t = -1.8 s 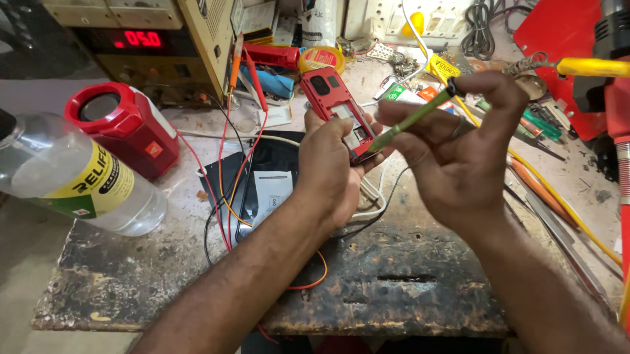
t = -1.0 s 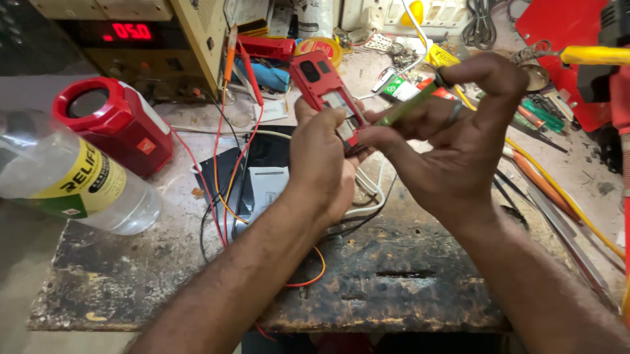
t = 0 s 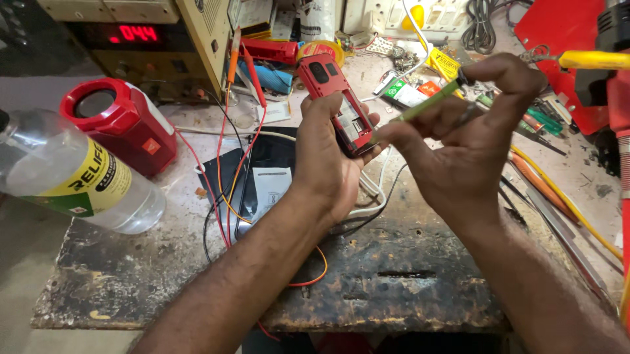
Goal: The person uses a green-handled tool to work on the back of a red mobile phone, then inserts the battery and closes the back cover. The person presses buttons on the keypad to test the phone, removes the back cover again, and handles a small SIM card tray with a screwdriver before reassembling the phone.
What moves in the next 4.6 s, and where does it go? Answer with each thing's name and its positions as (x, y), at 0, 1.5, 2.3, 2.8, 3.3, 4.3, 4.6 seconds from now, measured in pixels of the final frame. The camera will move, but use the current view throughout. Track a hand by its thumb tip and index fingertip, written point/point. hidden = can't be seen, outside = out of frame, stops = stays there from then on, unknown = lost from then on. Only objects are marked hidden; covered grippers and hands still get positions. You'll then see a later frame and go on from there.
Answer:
red keypad mobile phone: (338, 103) (348, 79) (374, 135) (392, 162) (385, 178) (371, 195) (371, 196)
green-handled screwdriver: (425, 105) (379, 155) (456, 109) (468, 109) (447, 133) (439, 132) (500, 93)
left hand: (336, 99)/(338, 95) (365, 84)/(323, 29) (376, 119)/(387, 108) (405, 153)/(411, 128) (407, 159)/(403, 137) (391, 161)/(400, 128) (391, 159)/(403, 135)
right hand: (388, 127)/(468, 71) (366, 163)/(365, 150) (425, 118)/(423, 114) (434, 109)/(433, 104) (420, 127)/(422, 123) (402, 140)/(411, 132) (473, 115)/(489, 86)

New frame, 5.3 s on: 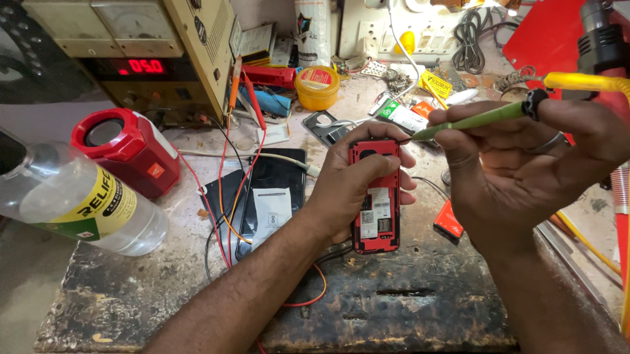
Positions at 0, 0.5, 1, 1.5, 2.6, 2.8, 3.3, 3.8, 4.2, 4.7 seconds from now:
red keypad mobile phone: (376, 197) (373, 196) (377, 206) (353, 201) (347, 189) (337, 174) (272, 93) (325, 105) (393, 133) (441, 81)
green-handled screwdriver: (477, 120) (455, 129) (421, 127) (382, 117) (445, 137) (466, 141) (435, 122) (375, 130) (418, 154) (484, 109)
white charging cable: (377, 196) (377, 196) (377, 196) (377, 196) (377, 196) (377, 196) (377, 196) (377, 196) (331, 183) (326, 147)
left hand: (395, 161)/(404, 139) (389, 164)/(401, 140) (387, 171)/(392, 152) (360, 164)/(365, 150) (361, 146)/(364, 134) (343, 138)/(343, 123) (257, 41)/(264, 43) (315, 77)/(313, 60) (361, 149)/(347, 145) (330, 216)/(312, 192)
right hand: (444, 131)/(532, 118) (436, 142)/(509, 118) (402, 138)/(452, 106) (368, 132)/(402, 91) (421, 154)/(437, 133) (455, 162)/(462, 141) (422, 133)/(428, 135) (351, 142)/(351, 146) (415, 152)/(423, 130) (457, 104)/(473, 84)

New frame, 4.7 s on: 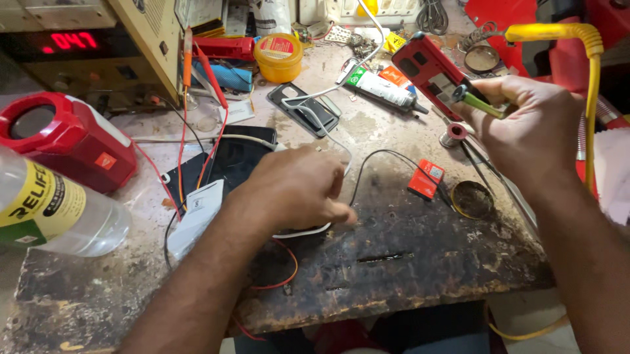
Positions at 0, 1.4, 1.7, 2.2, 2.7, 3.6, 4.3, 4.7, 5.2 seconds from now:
red keypad mobile phone: (438, 79) (323, 130) (326, 138) (326, 139) (326, 138) (331, 144) (294, 108) (263, 80) (218, 48)
green-handled screwdriver: (480, 104) (500, 98) (504, 105) (498, 113) (506, 99) (508, 100) (458, 67) (415, 78) (329, 63)
white charging cable: (343, 162) (281, 158) stops
orange and white toothbrush: (499, 107) (499, 107) (499, 107) (499, 107) (499, 107) (487, 112) (437, 86) stops
left hand: (345, 219)/(325, 197) (313, 76)/(328, 90) (331, 101)/(344, 99) (334, 100)/(344, 99) (325, 81)/(345, 103) (330, 84)/(349, 103) (282, 57)/(287, 52) (232, 27)/(239, 25) outside
right hand: (455, 101)/(468, 80) (506, 110)/(497, 93) (481, 122)/(490, 103) (472, 145)/(476, 124) (509, 119)/(496, 102) (487, 115)/(491, 106) (438, 87)/(452, 105) (411, 100)/(414, 102) (339, 79)/(344, 80)

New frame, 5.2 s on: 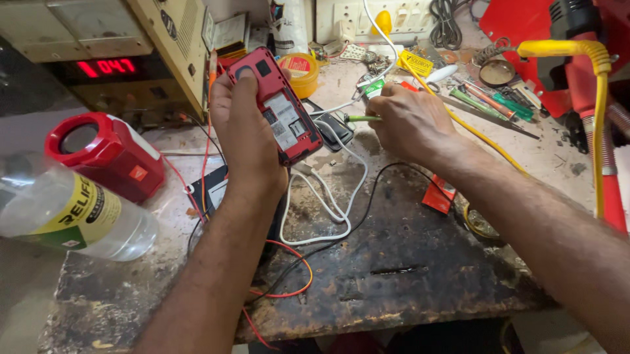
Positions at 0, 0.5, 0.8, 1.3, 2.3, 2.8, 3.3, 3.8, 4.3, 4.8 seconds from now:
red keypad mobile phone: (275, 106) (265, 76) (241, 69) (253, 65) (334, 117) (326, 118) (321, 108) (361, 128) (376, 138) (384, 140)
green-handled screwdriver: (366, 118) (428, 90) (407, 89) (335, 103) (482, 124) stops
orange phone battery: (439, 195) (439, 195) (439, 195) (439, 195) (439, 195) (430, 176) (413, 187) (442, 138) (422, 118) (402, 138)
black phone back cover: (331, 128) (331, 128) (331, 128) (323, 121) (327, 98) stops
left hand: (245, 72)/(249, 67) (249, 71)/(235, 56) (226, 64)/(197, 41) (242, 62)/(211, 39) (323, 89)/(327, 81) (307, 86)/(325, 77) (295, 80)/(321, 75) (343, 103)/(370, 91) (356, 108)/(384, 109) (359, 110)/(395, 113)
right hand: (370, 121)/(374, 120) (436, 99)/(436, 97) (402, 104)/(402, 95) (325, 138)/(341, 107) (456, 165)/(453, 159) (431, 195)/(441, 172) (405, 203)/(410, 172) (456, 121)/(440, 121) (441, 107)/(438, 93) (414, 129)/(414, 111)

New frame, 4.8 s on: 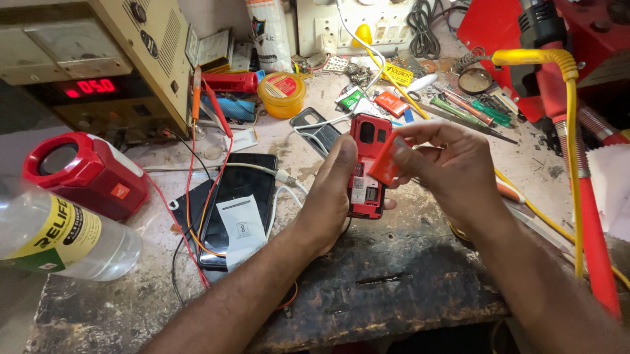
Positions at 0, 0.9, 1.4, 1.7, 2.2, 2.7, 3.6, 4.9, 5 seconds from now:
red keypad mobile phone: (369, 166) (362, 165) (352, 158) (346, 158) (365, 143) (360, 151) (376, 158) (371, 143) (372, 143)
orange phone battery: (388, 160) (361, 182) (355, 175) (355, 176) hidden hidden hidden hidden hidden
left hand: (344, 140)/(379, 138) (340, 142)/(365, 134) (336, 133)/(358, 121) (338, 140)/(355, 128) (375, 163)/(347, 105) (384, 173)/(342, 99) (386, 218)/(360, 103) (389, 204)/(360, 91) (390, 204)/(360, 90)
right hand: (398, 154)/(397, 136) (362, 183)/(363, 154) (353, 219)/(358, 146) (347, 221)/(360, 145) (353, 209)/(375, 129) (386, 159)/(371, 149) (395, 144)/(382, 156) (390, 177)/(398, 93) (390, 175)/(398, 94)

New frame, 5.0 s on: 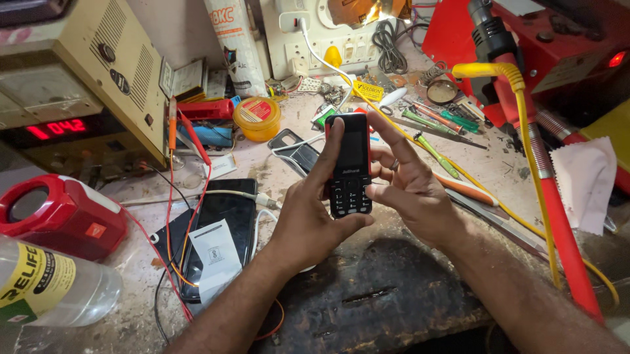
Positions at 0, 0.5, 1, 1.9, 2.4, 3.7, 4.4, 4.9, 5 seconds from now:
left hand: (373, 223)/(333, 117) (373, 222)/(334, 118) (372, 222)/(332, 119) (372, 221)/(332, 120) (372, 222)/(332, 121) (371, 221)/(332, 121) (362, 210)/(323, 112) stops
right hand: (370, 195)/(370, 117) (368, 194)/(370, 118) (367, 193)/(368, 119) (367, 194)/(367, 119) (367, 193)/(366, 119) (366, 194)/(366, 122) (359, 186)/(345, 174) (360, 189)/(355, 182) (361, 190)/(355, 183)

